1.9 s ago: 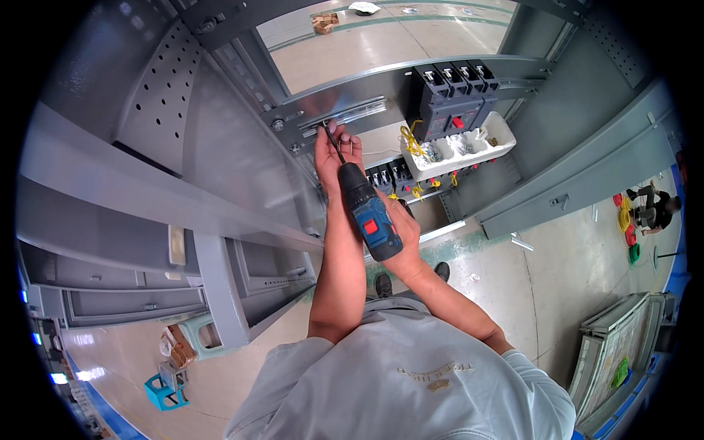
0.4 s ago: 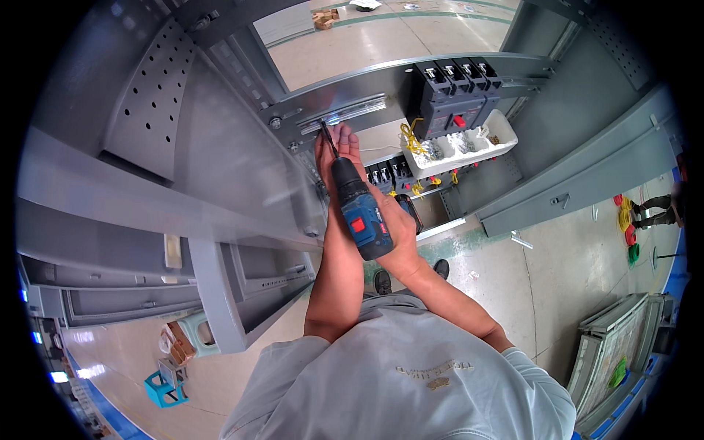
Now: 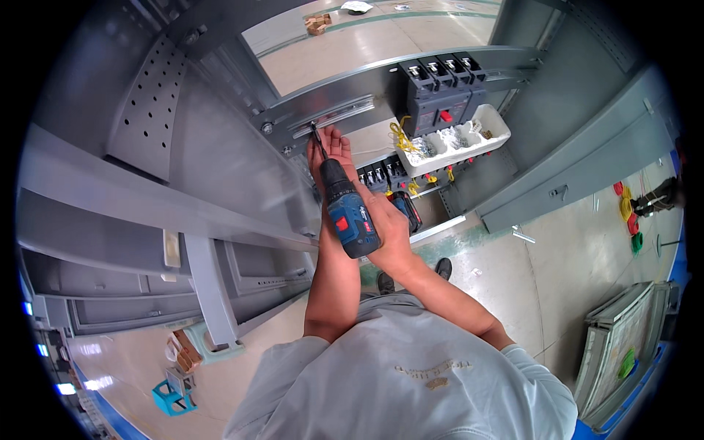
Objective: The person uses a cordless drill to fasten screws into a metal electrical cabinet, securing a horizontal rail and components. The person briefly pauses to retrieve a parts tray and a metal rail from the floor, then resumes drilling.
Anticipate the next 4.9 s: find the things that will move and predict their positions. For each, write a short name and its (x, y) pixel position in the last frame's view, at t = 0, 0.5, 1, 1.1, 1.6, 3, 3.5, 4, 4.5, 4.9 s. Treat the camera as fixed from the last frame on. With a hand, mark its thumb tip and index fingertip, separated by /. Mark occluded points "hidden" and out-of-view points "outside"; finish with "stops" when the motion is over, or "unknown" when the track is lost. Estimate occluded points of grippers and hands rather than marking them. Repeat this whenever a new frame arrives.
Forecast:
blue and black cordless drill: (348, 211) (394, 201) (393, 192) (393, 191) (388, 194) (495, 330) (467, 383) (462, 395) (466, 403) (477, 399)
left hand: (313, 134)/(318, 127) (347, 120)/(358, 119) (349, 116)/(359, 112) (349, 116)/(359, 112) (349, 118)/(361, 114) (382, 312)/(380, 312) (456, 304)/(453, 303) (476, 311)/(472, 310) (473, 315)/(469, 313) (464, 320)/(460, 318)
right hand: (357, 219)/(361, 181) (395, 211)/(407, 177) (396, 201)/(406, 169) (396, 202)/(406, 169) (392, 202)/(401, 168) (486, 339)/(495, 329) (457, 383)/(456, 383) (458, 394)/(454, 392) (464, 401)/(458, 399) (466, 407)/(461, 405)

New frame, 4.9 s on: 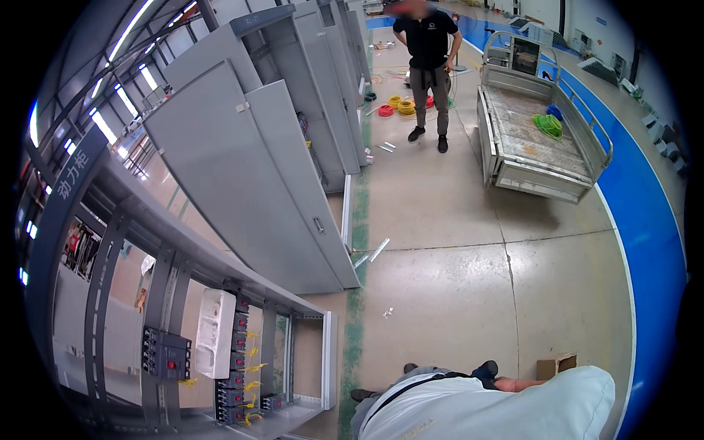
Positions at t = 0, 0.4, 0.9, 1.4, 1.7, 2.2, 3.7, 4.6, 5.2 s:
blue and black cordless drill: (486, 372) (490, 368) (483, 359) (460, 349) (418, 330) (392, 334) (404, 312) (409, 322) (425, 309)
white three-compartment parts tray: (216, 333) (216, 333) (216, 333) (216, 333) (216, 333) (216, 333) (216, 333) (223, 336) (292, 362)
left hand: (347, 397)/(349, 397) (342, 415)/(345, 414) outside (365, 423)/(369, 420) (344, 406)/(347, 403) (260, 361)/(261, 362) (227, 360)/(251, 365) (218, 352)/(233, 347) (286, 383)/(291, 373)
right hand: (485, 388)/(485, 388) (489, 384)/(487, 382) (488, 372)/(487, 371) (468, 361)/(466, 355) (421, 347)/(424, 339) (398, 345)/(400, 335) (407, 327)/(412, 318) (410, 336)/(417, 326) (430, 319)/(433, 312)

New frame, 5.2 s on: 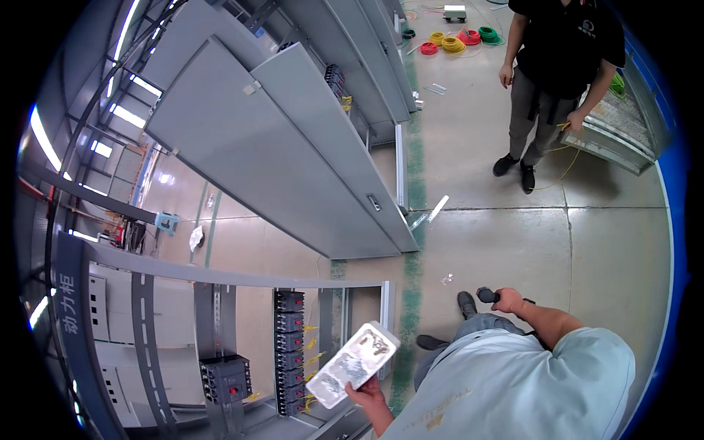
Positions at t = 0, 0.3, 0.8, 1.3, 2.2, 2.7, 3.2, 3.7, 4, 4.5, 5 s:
blue and black cordless drill: (488, 296) (515, 282) (554, 275) (566, 234) (567, 230) (572, 246) (595, 238) (594, 232) (603, 218) (604, 221) (598, 210)
white three-compartment parts tray: (353, 364) (377, 357) (423, 342) (462, 298) (489, 321) (498, 329) (528, 351) (553, 333) (570, 331) (578, 336) (576, 334)
left hand: (347, 382)/(352, 369) (371, 374)/(374, 362) (417, 360)/(418, 347) (457, 321)/(454, 313) (486, 339)/(482, 328) (497, 346)/(491, 338) (525, 356)/(522, 349) (553, 344)/(546, 337) (564, 339)/(556, 335) (569, 339)/(563, 335) (577, 339)/(572, 336)
right hand: (493, 309)/(496, 299) (521, 295)/(524, 290) (556, 291)/(557, 289) (572, 247)/(574, 247) (573, 241)/(576, 239) (580, 255)/(579, 251) (601, 251)/(602, 250) (603, 239)/(600, 234) (611, 227)/(612, 224) (613, 225)/(614, 223) (609, 216)/(606, 213)

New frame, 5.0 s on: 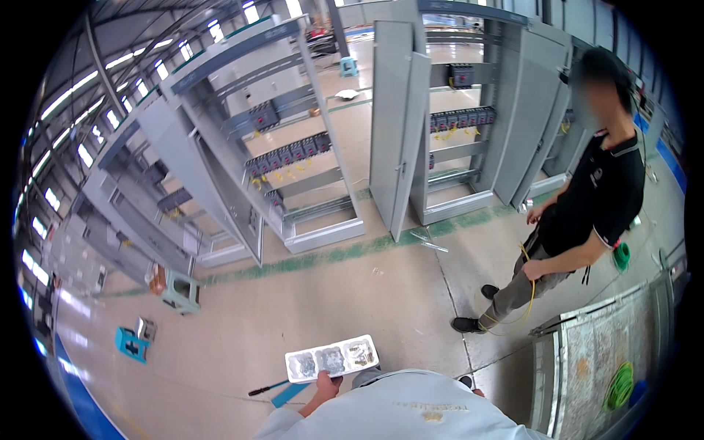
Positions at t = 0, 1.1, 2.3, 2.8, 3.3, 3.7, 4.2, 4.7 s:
blue and black cordless drill: (466, 383) (458, 382) (461, 379) (469, 384) (471, 373) (494, 349) (498, 339) (527, 350)
white three-compartment parts tray: (331, 359) (326, 361) (317, 373) (320, 379) (325, 389) (336, 384) (349, 379) (366, 380)
left hand: (328, 370)/(332, 367) (323, 372)/(328, 366) (318, 384)/(324, 381) (320, 388)/(325, 385) (326, 399)/(332, 397) (335, 394)/(342, 392) (347, 390)/(353, 386) (368, 391)/(371, 387)
right hand: (462, 397)/(466, 396) (455, 396)/(460, 395) (458, 392)/(462, 394) (466, 394)/(471, 394) (469, 385)/(475, 387) (493, 361)/(496, 360) (499, 351)/(502, 351) (524, 363)/(528, 365)

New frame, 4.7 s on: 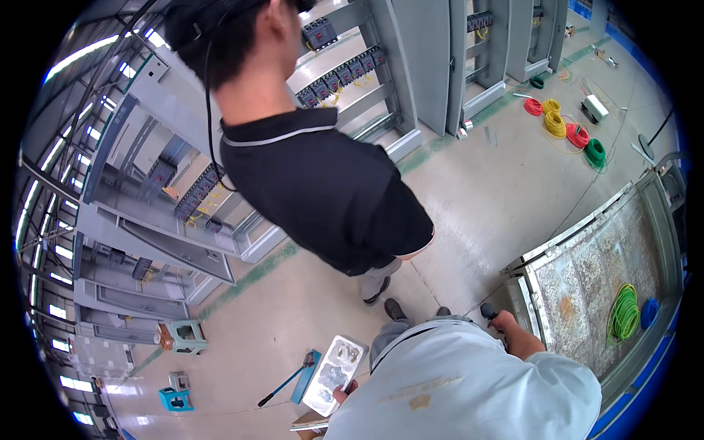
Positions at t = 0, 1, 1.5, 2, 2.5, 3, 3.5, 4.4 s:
blue and black cordless drill: (489, 312) (476, 279) (469, 263) (466, 187) (481, 236) (466, 193) (460, 184) (485, 195)
white three-compartment parts tray: (334, 375) (334, 220) (356, 112) (357, 59) (354, 56) stops
short slotted metal rail: (359, 202) (359, 202) (359, 202) (359, 202) (359, 202) (359, 202) (359, 202) (351, 214)
left hand: (338, 385)/(342, 379) (332, 234)/(338, 236) (347, 121)/(358, 135) (349, 64)/(359, 77) (350, 56)/(361, 70) (356, 78)/(362, 91) (365, 188)/(365, 195) (354, 213)/(353, 220)
right hand: (488, 328)/(495, 328) (470, 291)/(477, 292) (465, 272)/(469, 275) (458, 193)/(464, 198) (461, 236)/(466, 244) (459, 197)/(466, 203) (457, 188)/(465, 188) (473, 209)/(483, 203)

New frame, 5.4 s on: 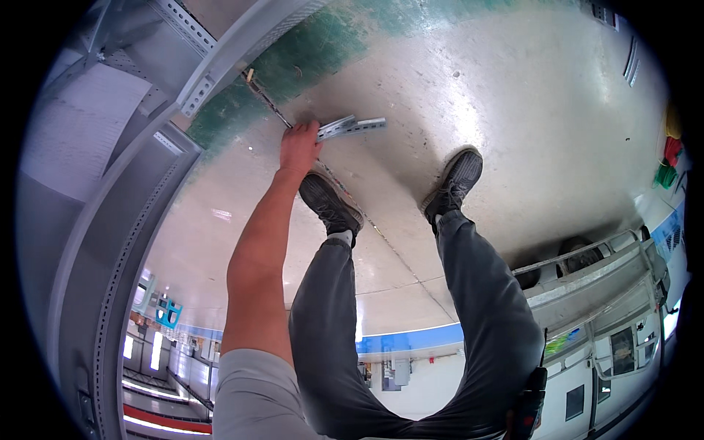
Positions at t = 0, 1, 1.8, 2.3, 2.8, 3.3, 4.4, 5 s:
blue and black cordless drill: (530, 401) (521, 371) (598, 335) hidden hidden hidden hidden hidden
right hand: (506, 409)/(535, 397) (507, 387)/(520, 370) (579, 353)/(581, 335) unknown

